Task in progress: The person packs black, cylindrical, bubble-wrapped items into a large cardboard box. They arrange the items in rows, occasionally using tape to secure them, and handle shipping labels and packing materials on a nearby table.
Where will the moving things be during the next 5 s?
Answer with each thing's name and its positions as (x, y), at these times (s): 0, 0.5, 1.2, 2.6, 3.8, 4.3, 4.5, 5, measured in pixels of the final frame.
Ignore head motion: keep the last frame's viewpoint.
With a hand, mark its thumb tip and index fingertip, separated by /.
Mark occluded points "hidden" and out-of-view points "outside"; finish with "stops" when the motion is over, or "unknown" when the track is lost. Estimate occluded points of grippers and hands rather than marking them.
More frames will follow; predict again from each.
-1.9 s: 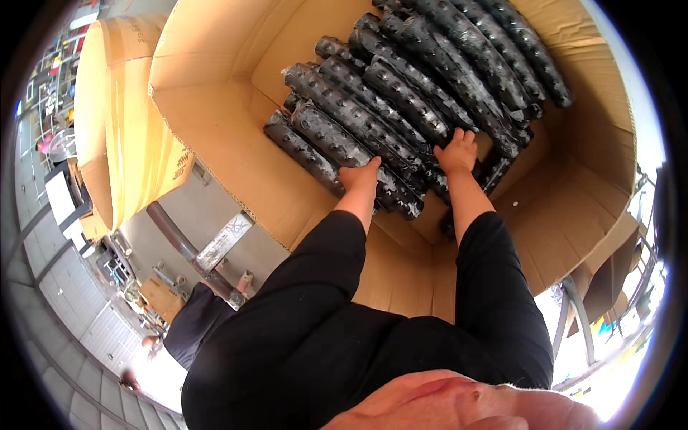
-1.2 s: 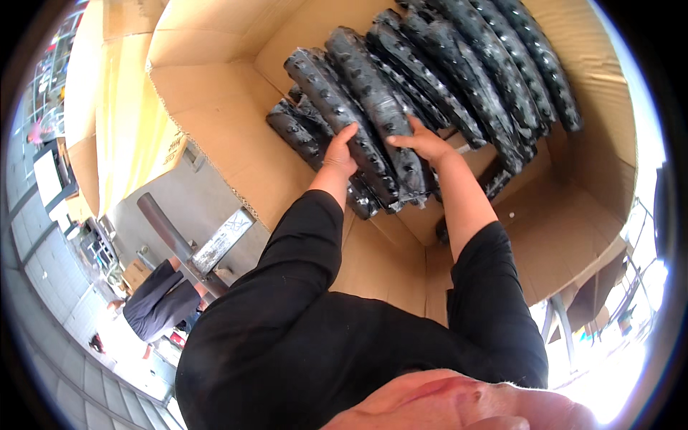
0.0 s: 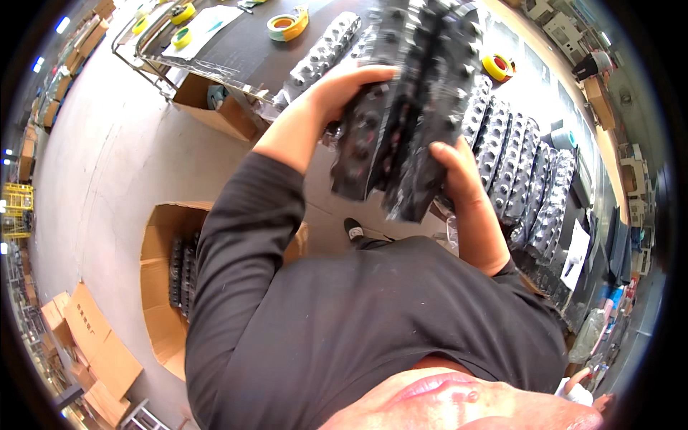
bundle of black wrapped rolls: (409, 107) (438, 134) hidden hidden hidden hidden hidden hidden
bundle of black wrapped rolls: hidden hidden (264, 305) (278, 302) (186, 282) (480, 179) (534, 179) (510, 195)
left hand: (385, 74)/(386, 75) (379, 139)/(387, 133) (289, 311)/(297, 311) (290, 326)/(290, 320) (177, 313)/(175, 294) (490, 101)/(458, 96) (557, 171)/(537, 152) (455, 205)/(466, 187)
right hand: (429, 146)/(423, 123) (477, 116)/(491, 97) (246, 268)/(238, 266) (262, 291)/(271, 283) (202, 301)/(195, 283) (535, 182)/(513, 170) (562, 177)/(548, 172) (556, 180)/(563, 164)

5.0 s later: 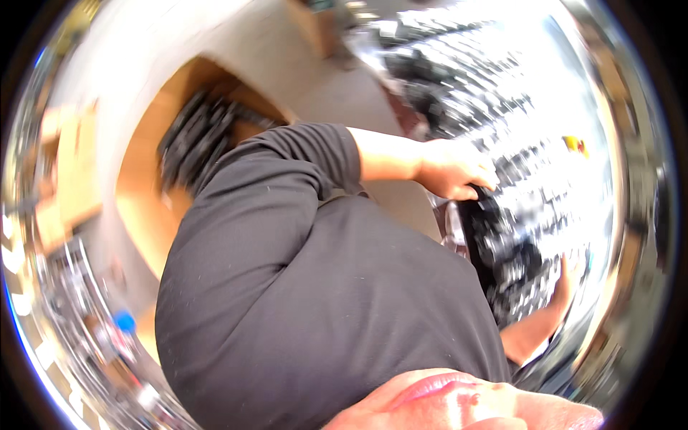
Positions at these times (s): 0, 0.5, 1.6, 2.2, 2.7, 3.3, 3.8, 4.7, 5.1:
bundle of black wrapped rolls: hidden hidden hidden (257, 190) (251, 185) (187, 155) (428, 401) (514, 370) (511, 381)
left hand: (470, 193)/(489, 184) (218, 225)/(224, 231) (266, 206)/(274, 218) (242, 199)/(246, 210) (237, 203)/(239, 204) (160, 191)/(176, 173) (351, 370)/(428, 297) (522, 379)/(543, 369) (506, 386)/(521, 378)
right hand: (568, 255)/(581, 249) (273, 93)/(254, 75) (293, 125)/(296, 118) (277, 165)/(271, 164) (264, 165)/(270, 167) (197, 159)/(199, 159) outside/(427, 395) (526, 362)/(523, 362) (511, 398)/(512, 397)

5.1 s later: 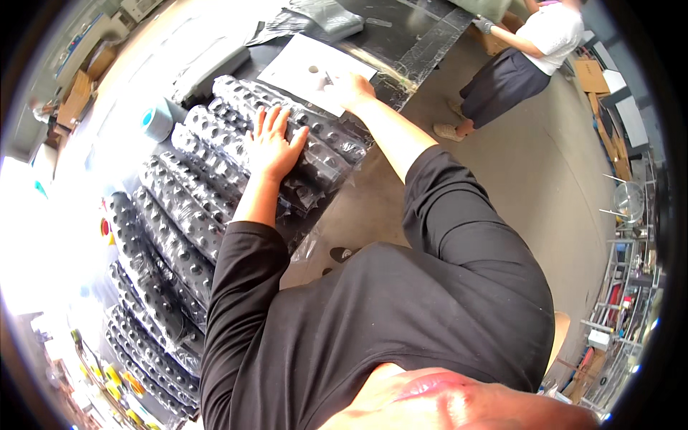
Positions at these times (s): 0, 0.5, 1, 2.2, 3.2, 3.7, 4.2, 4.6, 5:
bundle of black wrapped rolls: (290, 134) (266, 171) stops
bundle of black wrapped rolls: hidden hidden hidden hidden (341, 428) (341, 428) (340, 425) (342, 409) (344, 406)
white sheet of paper: (315, 73) (311, 91) (333, 93) (416, 45) stops
black marker pen: (329, 80) (329, 80) (360, 86) hidden hidden hidden hidden hidden hidden
left hand: (304, 130)/(285, 110) (300, 117)/(274, 111) (354, 86)/(344, 70) (308, 99)/(290, 80) outside (354, 421)/(361, 422) (348, 424)/(350, 416) (349, 397)/(353, 388) (351, 400)/(351, 397)
right hand: (324, 89)/(330, 78) (349, 72)/(362, 58) (370, 70)/(376, 72) (407, 45)/(410, 35) (291, 412)/(281, 421) (309, 414)/(307, 416) (303, 412)/(300, 418) (310, 407)/(308, 417) (331, 406)/(324, 409)

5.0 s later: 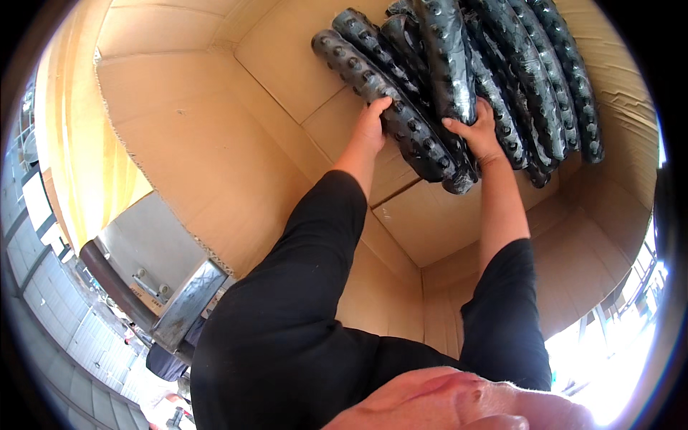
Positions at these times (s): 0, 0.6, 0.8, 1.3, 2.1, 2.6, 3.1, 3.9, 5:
bundle of black wrapped rolls: (414, 97) (388, 116) (393, 131) (485, 103) hidden outside outside hidden hidden
left hand: (385, 101)/(388, 94) (347, 102)/(368, 103) (336, 110)/(352, 112) (475, 17)/(463, 43) unknown
right hand: (445, 121)/(471, 102) (425, 131)/(423, 118) (422, 165)/(423, 135) (528, 305)/(560, 186) unknown

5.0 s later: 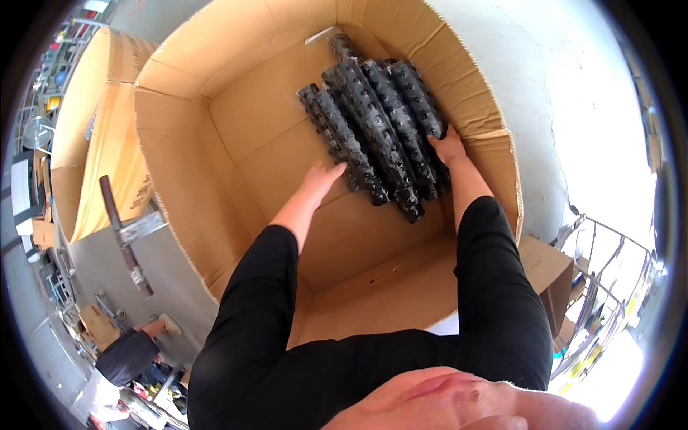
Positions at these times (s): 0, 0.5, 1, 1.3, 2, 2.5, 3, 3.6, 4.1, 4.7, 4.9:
bundle of black wrapped rolls: (378, 129) (385, 134) (377, 143) (387, 157) (334, 233) (222, 279) (136, 425) outside outside outside hidden
left hand: (343, 165)/(321, 162) (366, 156)/(354, 149) (364, 168)/(360, 158) (364, 172)/(365, 158) (302, 264)/(319, 240) (228, 339)/(213, 294) outside/(153, 422) outside outside outside (128, 428)/(116, 424)
right hand: (431, 139)/(453, 125) (428, 134)/(418, 129) (407, 157)/(394, 154) (420, 173)/(406, 169) (369, 268)/(354, 256) (290, 348)/(280, 306) (163, 425)/(141, 382) outside outside (172, 426)/(163, 422) (115, 317)/(106, 297)

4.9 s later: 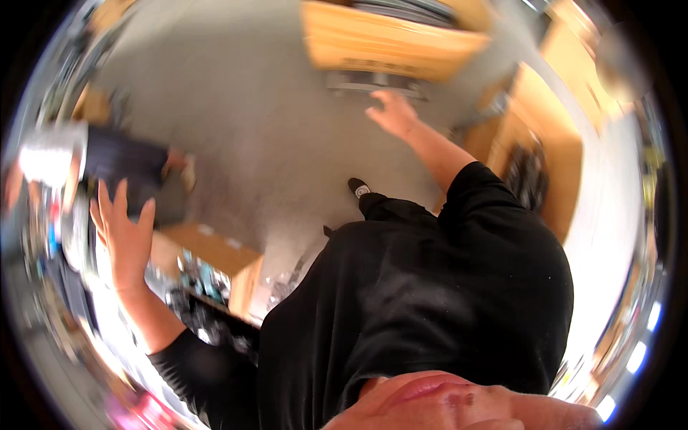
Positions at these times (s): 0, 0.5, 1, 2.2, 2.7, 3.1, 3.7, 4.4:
black wrapped studded roll: (522, 152) (522, 152) (522, 152) (522, 152) (512, 150) (492, 147) (495, 145) (498, 144)
black wrapped studded roll: (546, 183) (546, 183) (546, 183) (541, 186) (527, 171) (496, 147) stops
black wrapped studded roll: hidden (528, 177) (528, 177) (528, 177) (525, 175) (522, 173) (502, 156) (502, 156)
left hand: (148, 203)/(124, 180) (417, 119)/(413, 95) (509, 165)/(501, 158) (488, 169)/(480, 162) (489, 171)/(479, 160) (466, 165)/(450, 153) (473, 157)/(452, 148) (476, 159)/(456, 148)
right hand: (375, 116)/(380, 99) (479, 191)/(481, 193) (517, 213)/(517, 212) (532, 206)/(532, 204) (518, 192)/(523, 190) (513, 195)/(523, 193) (509, 185)/(513, 180) (525, 165)/(535, 165)

